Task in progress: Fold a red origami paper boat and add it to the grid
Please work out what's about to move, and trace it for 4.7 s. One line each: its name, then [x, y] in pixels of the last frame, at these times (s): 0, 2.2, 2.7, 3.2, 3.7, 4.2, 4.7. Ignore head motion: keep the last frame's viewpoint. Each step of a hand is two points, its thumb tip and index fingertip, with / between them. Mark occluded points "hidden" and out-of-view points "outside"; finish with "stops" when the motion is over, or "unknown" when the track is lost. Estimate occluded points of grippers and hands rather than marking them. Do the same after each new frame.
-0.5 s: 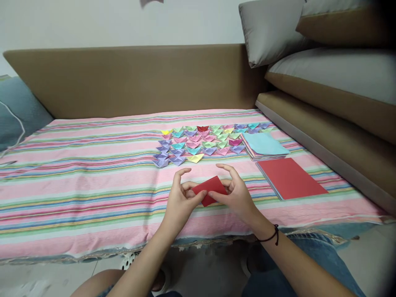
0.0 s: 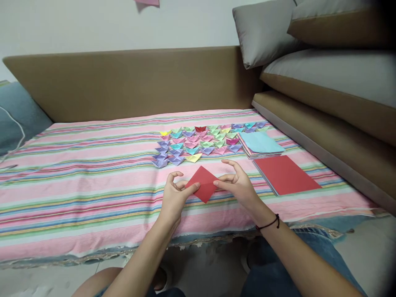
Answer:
folded red origami paper: [203, 184] [198, 181] [195, 181] [199, 176] [212, 175] [220, 183] [225, 197]
left hand: [201, 182]/[182, 176] [200, 198]/[193, 174] [198, 203]/[190, 173] [196, 189]/[194, 171] [213, 190]/[205, 167] [218, 199]/[221, 179] [218, 212]/[227, 191]

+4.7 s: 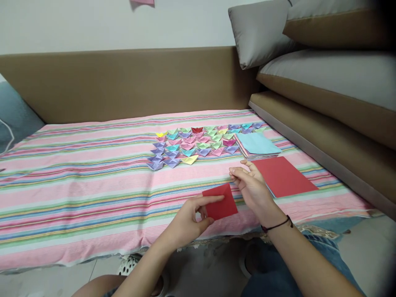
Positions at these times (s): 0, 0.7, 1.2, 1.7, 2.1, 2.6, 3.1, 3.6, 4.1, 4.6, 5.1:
folded red origami paper: [220, 202] [213, 193] [209, 189] [206, 185] [206, 193] [206, 197] [206, 204] [206, 209] [207, 208] [207, 207] [207, 205]
left hand: [213, 218]/[223, 196] [210, 211]/[214, 182] [196, 192]/[192, 167] [200, 191]/[201, 177] [202, 207]/[204, 188] [199, 191]/[203, 193] [201, 206]/[202, 203] [194, 212]/[198, 212] [196, 214]/[200, 211] [201, 203]/[201, 207] [210, 217]/[211, 200]
right hand: [231, 170]/[242, 162] [213, 183]/[213, 185] [218, 184]/[222, 183] [206, 194]/[208, 184] [215, 204]/[208, 187] [216, 191]/[212, 189] [211, 199]/[210, 200] [221, 205]/[215, 204] [216, 208]/[209, 203] [211, 202]/[211, 205] [211, 197]/[213, 200]

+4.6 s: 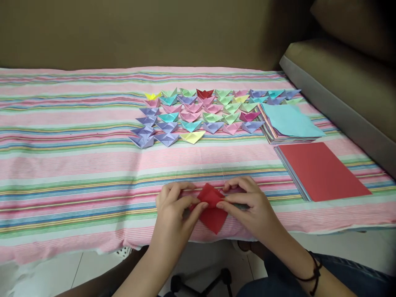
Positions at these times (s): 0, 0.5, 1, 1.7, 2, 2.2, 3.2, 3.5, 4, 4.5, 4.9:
left hand: [204, 201]/[203, 205] [216, 223]/[220, 200] [214, 219]/[214, 197] [215, 221]/[214, 198] [215, 220]/[214, 196] [215, 222]/[215, 199] [228, 235]/[225, 202] [229, 237]/[224, 201] [227, 234]/[223, 200] [227, 234]/[223, 201] [227, 237]/[214, 200]
right hand: [219, 202]/[219, 205] [219, 192]/[222, 198] [219, 190]/[220, 192] [218, 190]/[220, 192] [220, 196]/[220, 191] [220, 196]/[220, 192] [233, 191]/[226, 188] [235, 193]/[224, 188] [227, 194]/[220, 189] [227, 194]/[216, 189] [222, 197]/[218, 190]

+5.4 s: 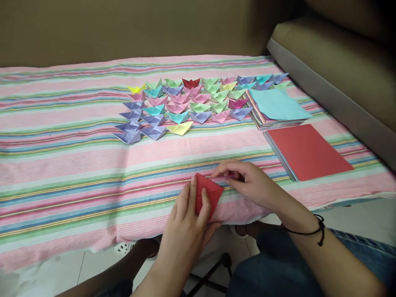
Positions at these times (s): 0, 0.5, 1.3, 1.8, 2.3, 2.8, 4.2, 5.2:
folded red origami paper: [204, 197] [202, 197] [201, 198] [201, 198] [200, 200] [202, 197] [192, 191] [200, 197]
left hand: [216, 222]/[206, 192] [217, 222]/[215, 191] [206, 224]/[200, 195] [182, 227]/[181, 204] [189, 201]/[189, 191] [196, 199]/[185, 183] [193, 193]/[165, 168] [178, 206]/[165, 181]
right hand: [225, 179]/[211, 178] [215, 181]/[194, 174] [212, 185]/[194, 178] [212, 185]/[193, 179] [207, 193]/[195, 169] [208, 198]/[206, 157] [214, 190]/[225, 161] [228, 195]/[230, 161]

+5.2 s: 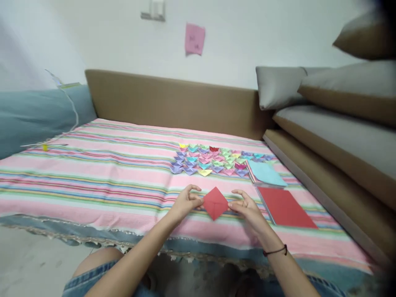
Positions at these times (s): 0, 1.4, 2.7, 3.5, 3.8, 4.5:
folded red origami paper: [215, 204] [211, 199] [213, 213] stops
left hand: [207, 200]/[201, 191] [212, 195]/[201, 186] [204, 210]/[208, 209] [208, 222]/[209, 214] [209, 220]/[209, 214] [211, 215]/[208, 212]
right hand: [229, 204]/[233, 193] [226, 197]/[231, 193] [221, 208]/[218, 205] [221, 219]/[218, 213] [222, 215]/[217, 213] [221, 208]/[219, 212]

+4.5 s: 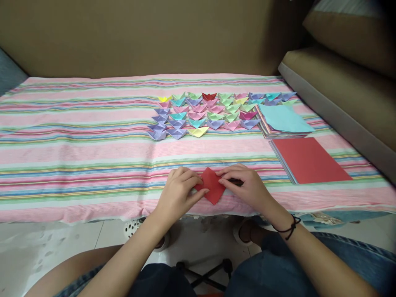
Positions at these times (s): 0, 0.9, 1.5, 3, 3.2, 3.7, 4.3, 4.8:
left hand: [208, 190]/[205, 186] [201, 179]/[202, 183] [191, 176]/[197, 174] [231, 217]/[215, 182] [231, 215]/[215, 182] [231, 213]/[219, 182] [230, 211]/[221, 182] [215, 207]/[208, 183]
right hand: [221, 178]/[219, 184] [220, 179]/[220, 185] [220, 178]/[220, 183] [219, 175]/[223, 178] [218, 178]/[222, 176] [229, 172]/[226, 170] [225, 175]/[214, 172] [222, 177]/[210, 172]

